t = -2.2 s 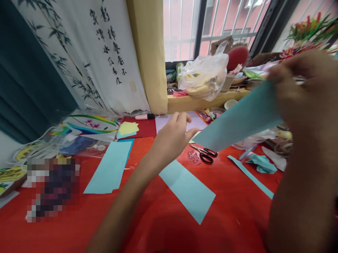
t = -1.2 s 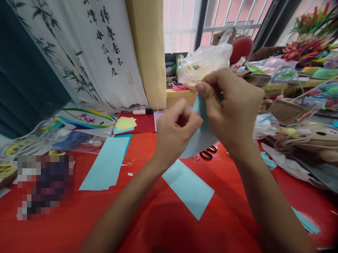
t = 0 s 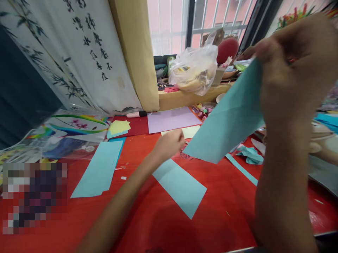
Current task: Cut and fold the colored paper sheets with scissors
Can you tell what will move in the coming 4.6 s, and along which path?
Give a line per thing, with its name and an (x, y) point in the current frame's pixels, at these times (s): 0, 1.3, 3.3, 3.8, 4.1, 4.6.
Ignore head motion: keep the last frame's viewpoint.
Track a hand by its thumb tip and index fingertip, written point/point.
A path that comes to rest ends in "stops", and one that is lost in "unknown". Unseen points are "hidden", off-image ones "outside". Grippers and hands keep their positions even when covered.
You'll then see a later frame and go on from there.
light blue paper sheet: (231, 116) (186, 134) (216, 117) (170, 135) (164, 140) (162, 154)
left hand: (182, 140)/(182, 143) (180, 118)/(179, 119) (176, 133)/(178, 136) (174, 105)/(174, 113) (170, 107)/(167, 121) (168, 111)/(158, 126)
right hand: (268, 45)/(257, 47) (188, 74)/(191, 80) (239, 57)/(233, 60) (163, 100)/(168, 102) (162, 97)/(171, 105) (168, 100)/(174, 107)

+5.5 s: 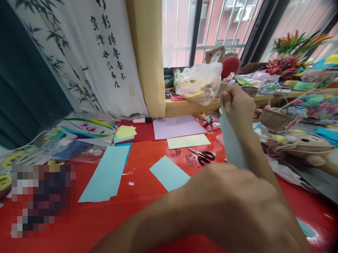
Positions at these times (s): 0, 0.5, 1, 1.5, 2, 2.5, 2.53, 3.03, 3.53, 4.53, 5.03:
light blue paper sheet: (232, 143) (198, 120) (184, 149) (194, 157) (217, 148) (245, 126) (246, 126) (225, 127) (181, 149) (218, 133) (267, 119)
left hand: (289, 222)/(262, 229) (191, 120)/(194, 108) (186, 115)/(187, 117) (193, 122)/(196, 121) (204, 134)/(208, 137) (207, 148)/(210, 150) (206, 148)/(209, 150) (177, 134)/(179, 137) (186, 118)/(189, 118) (200, 132)/(199, 137) (202, 144)/(204, 147)
right hand: (224, 94)/(220, 97) (202, 99)/(200, 104) (190, 106)/(187, 112) (202, 103)/(194, 106) (224, 87)/(217, 94) (286, 62)/(276, 66) (286, 62)/(277, 67) (255, 73)/(247, 78) (185, 108)/(187, 111) (238, 79)/(239, 88) unknown

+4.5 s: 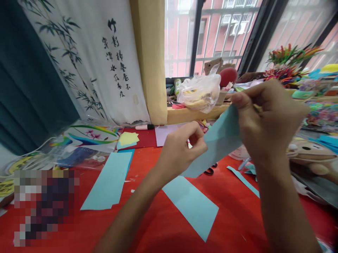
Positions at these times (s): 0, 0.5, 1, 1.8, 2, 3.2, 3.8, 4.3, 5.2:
light blue paper sheet: (218, 142) (264, 129) (237, 138) (193, 153) (214, 156) (206, 145) (178, 151) (184, 157) (210, 151)
left hand: (201, 140)/(201, 145) (204, 152)/(205, 154) (184, 139)/(188, 141) (193, 131)/(191, 138) (207, 148)/(204, 152) (179, 135)/(182, 139) (180, 127)/(184, 129) (186, 131)/(182, 137) (197, 145)/(195, 149)

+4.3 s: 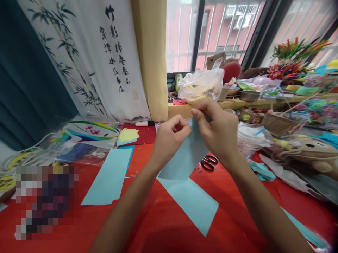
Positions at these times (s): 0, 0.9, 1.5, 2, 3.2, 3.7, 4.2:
light blue paper sheet: (186, 153) (213, 148) (211, 136) (224, 137) (219, 140) (252, 124) hidden
left hand: (188, 127)/(184, 133) (199, 141)/(197, 145) (189, 148)/(188, 151) (178, 141)/(183, 142) (204, 141)/(206, 144) (200, 150)/(203, 154) (180, 135)/(182, 137)
right hand: (193, 110)/(195, 114) (228, 92)/(225, 98) (217, 100)/(219, 103) (240, 96)/(240, 96) (232, 93)/(233, 94) unknown

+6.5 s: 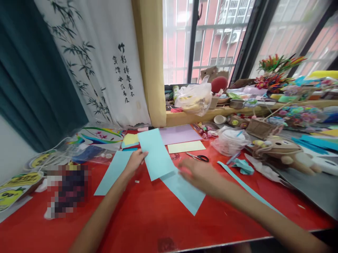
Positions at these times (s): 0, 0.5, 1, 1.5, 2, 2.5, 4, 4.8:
light blue paper sheet: (156, 153) (153, 159) (156, 167) (154, 174) (156, 189) (154, 197) hidden hidden
light blue paper sheet: (183, 190) (181, 184) (173, 157) (166, 171) (167, 181) (168, 188) stops
left hand: (150, 150)/(147, 155) (145, 159)/(146, 161) (152, 161)/(152, 158) (159, 164)/(156, 158) (157, 162)/(155, 156) (155, 161)/(155, 163) (153, 161)/(153, 167) (153, 160)/(153, 167)
right hand: (184, 169)/(182, 165) (189, 197)/(180, 193) (177, 154)/(180, 158) (170, 163)/(171, 168) (169, 167)/(165, 164) (169, 166)/(164, 168) (169, 164)/(167, 170) (169, 166)/(166, 169)

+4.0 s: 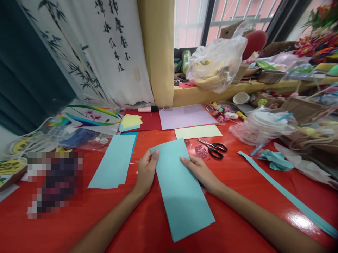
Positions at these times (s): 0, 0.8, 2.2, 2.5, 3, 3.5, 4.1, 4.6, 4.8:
light blue paper sheet: (180, 187) (179, 188) (176, 167) (178, 162) (177, 160) (178, 160) (177, 160) (176, 156) (172, 153)
left hand: (158, 151)/(159, 159) (158, 151)/(159, 159) (167, 155)/(166, 152) (168, 155)/(166, 159) (167, 155)/(165, 158) (167, 155)/(165, 159) (167, 155)/(165, 159) (167, 154)/(167, 156) (164, 152)/(163, 154)
right hand: (181, 157)/(177, 162) (181, 159)/(176, 162) (182, 157)/(177, 155) (185, 154)/(181, 151) (185, 156)/(183, 150) (184, 156)/(183, 151) (185, 155)/(183, 151) (195, 147)/(194, 145) (217, 150)/(220, 148)

